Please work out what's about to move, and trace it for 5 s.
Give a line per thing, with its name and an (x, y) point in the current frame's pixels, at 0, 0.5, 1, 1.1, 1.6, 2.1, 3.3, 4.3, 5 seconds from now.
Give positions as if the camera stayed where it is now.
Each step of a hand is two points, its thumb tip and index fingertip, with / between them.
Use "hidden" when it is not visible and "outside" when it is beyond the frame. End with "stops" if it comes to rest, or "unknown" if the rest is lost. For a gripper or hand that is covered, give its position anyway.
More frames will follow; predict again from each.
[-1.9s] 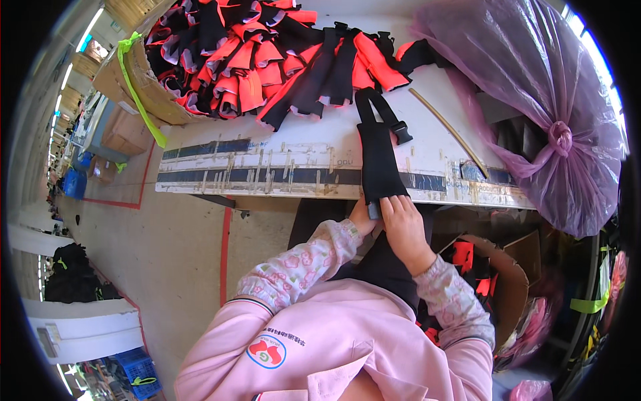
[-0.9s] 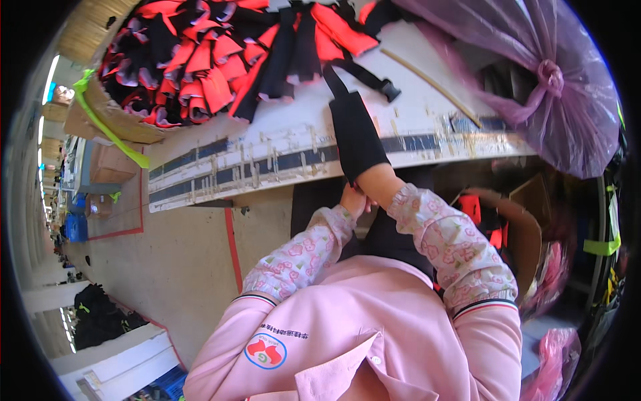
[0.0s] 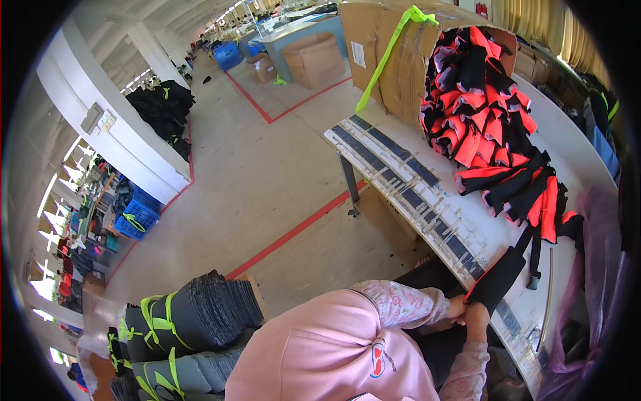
black and neon orange pouch with buckle strap: (497, 279) (492, 267) (489, 278) (490, 275) (485, 265) (472, 278) (498, 329) (488, 385) hidden
black and neon orange pouch with buckle strap: (511, 186) (511, 186) (511, 186) (511, 186) (511, 186) (511, 186) (511, 186) (499, 188) (497, 200)
left hand: (476, 307)/(469, 319) (469, 299)/(463, 308) (463, 300)/(464, 306) (470, 287)/(468, 297) (459, 303)/(456, 306) (454, 305)/(451, 310) (512, 315)/(516, 313) (468, 196)/(464, 194) (467, 267)/(471, 262)
right hand: (473, 302)/(471, 306) (478, 306)/(491, 284) (468, 317)/(481, 298) (467, 315)/(480, 296) (466, 298)/(487, 282) (494, 241)/(509, 231) (485, 367)/(494, 357) (514, 343)/(519, 336) (567, 230)/(569, 223)

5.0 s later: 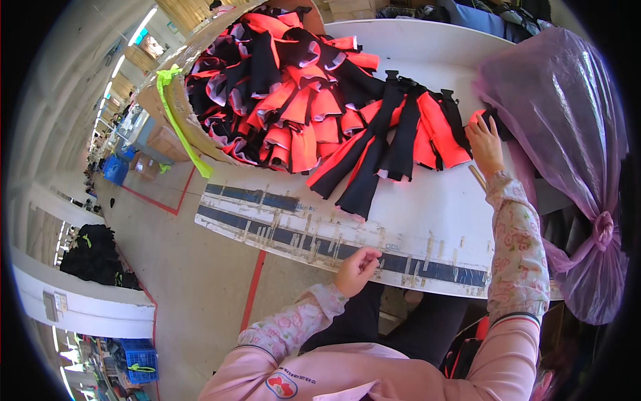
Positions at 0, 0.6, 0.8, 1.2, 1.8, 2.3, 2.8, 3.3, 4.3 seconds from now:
black and neon orange pouch with buckle strap: (489, 123) (427, 267) (421, 281) (420, 277) (426, 272) (428, 272) (431, 276) (429, 266) (430, 262)
wooden stick: (480, 179) (480, 179) (480, 179) (480, 179) (480, 179) (480, 179) (480, 179) (480, 179) (502, 227)
left hand: (377, 263)/(378, 254) (406, 291)/(423, 281) (406, 312)/(418, 301) (407, 299)/(411, 290) (409, 297)/(414, 293) (407, 289)/(415, 292) (416, 297)/(422, 290) (407, 293)/(417, 288) (417, 286)/(426, 287)
right hand: (475, 138)/(474, 129) (445, 218)/(450, 218) (441, 235)/(452, 225) (409, 290)/(427, 263) (423, 315)/(435, 285) (425, 315)/(431, 284) (414, 262)/(447, 234) (415, 261)/(437, 236) (511, 282)/(512, 280)

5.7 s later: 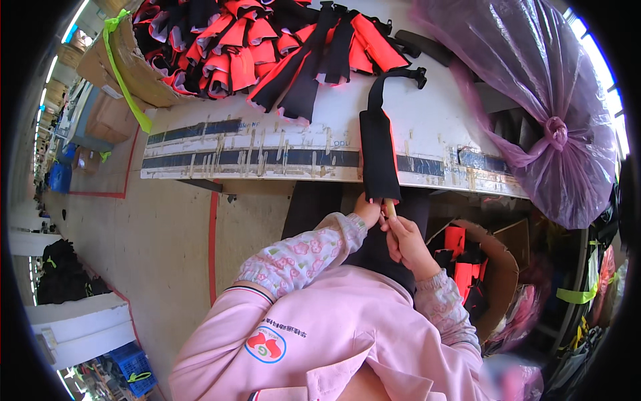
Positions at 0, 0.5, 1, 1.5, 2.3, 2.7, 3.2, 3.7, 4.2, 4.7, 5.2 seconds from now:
black and neon orange pouch with buckle strap: (380, 155) (388, 157) (383, 158) (381, 151) (351, 111) (380, 124) (376, 117) (381, 125) (383, 133) (375, 136) (388, 154)
wooden stick: (389, 204) (403, 214) (395, 211) (393, 201) (446, 175) (464, 142) stops
gray foam insert: hidden hidden hidden hidden hidden hidden (389, 186) (390, 195) (366, 195) hidden hidden
left hand: (385, 197)/(391, 199) (387, 193)/(394, 196) (385, 192)/(391, 197) (381, 187)/(388, 194) (358, 147)/(367, 152) (369, 157)/(375, 161) (359, 157)/(368, 159) (370, 160)/(377, 159) (364, 162)/(379, 163) (378, 184)/(384, 183) (378, 193)/(381, 186)
right hand: (395, 219)/(388, 233) (403, 239)/(395, 250) (394, 240)/(386, 252) (391, 220)/(382, 232) (466, 220)/(472, 219) (482, 118)/(483, 113) (425, 227)/(424, 226) (412, 225)/(409, 220) (377, 200)/(378, 176) (374, 184)/(376, 184) (370, 204)/(370, 205)

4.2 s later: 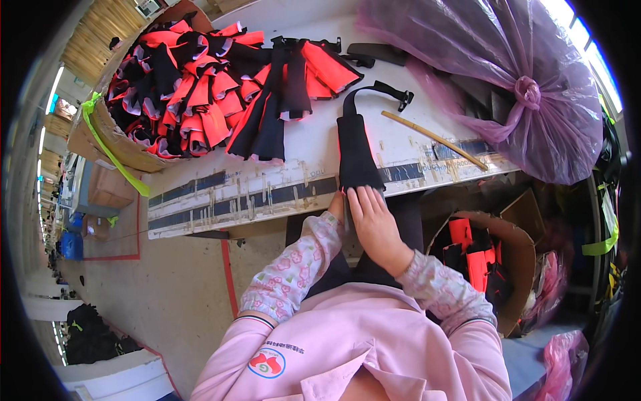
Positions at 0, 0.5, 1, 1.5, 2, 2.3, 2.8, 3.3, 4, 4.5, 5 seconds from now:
black and neon orange pouch with buckle strap: (357, 153) (352, 158) (369, 171) (358, 165) (363, 160) (360, 161) (357, 164) (347, 162) (351, 167) (389, 178) (389, 180)
left hand: (348, 184)/(362, 182) (366, 202)/(371, 200) (367, 210)/(368, 203) (368, 205)/(374, 214) (362, 202)/(368, 203) (361, 200)/(367, 207) (363, 210)/(367, 207) (358, 205)/(364, 212) (356, 207)/(362, 220) (348, 166)/(371, 171) (360, 162)/(366, 157)
right hand: (362, 218)/(358, 195) (361, 202)/(364, 202) (362, 222)/(363, 223) (359, 212)/(363, 221) (356, 204)/(360, 213) (377, 207)/(368, 195) (369, 214)/(361, 195) (353, 202)/(355, 176) (359, 218)/(354, 190) (417, 211)/(417, 193) (407, 216)/(403, 205)

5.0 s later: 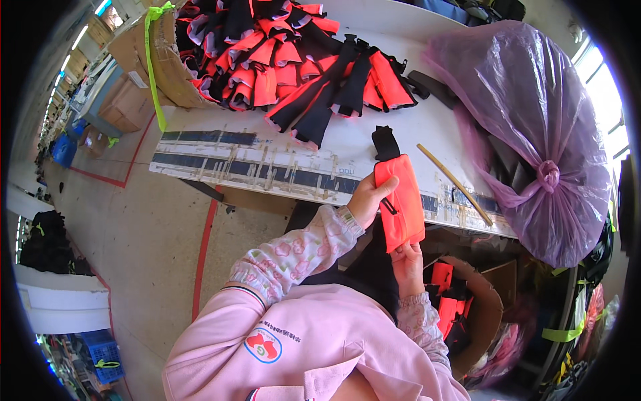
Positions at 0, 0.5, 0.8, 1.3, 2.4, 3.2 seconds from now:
black and neon orange pouch with buckle strap: (401, 203) (398, 205) (384, 192) (363, 158) (387, 187) (449, 318)
wooden stick: (457, 182) (457, 182) (450, 176) (455, 181) (401, 246) (503, 221)
left hand: (394, 176)/(398, 173) (400, 186)/(404, 177) (385, 170)/(388, 162) (340, 123)/(347, 118) (383, 156)/(385, 153) (394, 231)/(402, 222)
right hand: (409, 240)/(408, 229) (404, 240)/(400, 231) (470, 213)/(473, 205) (471, 235)/(467, 236) (406, 248)/(402, 261) (506, 275)/(494, 281)

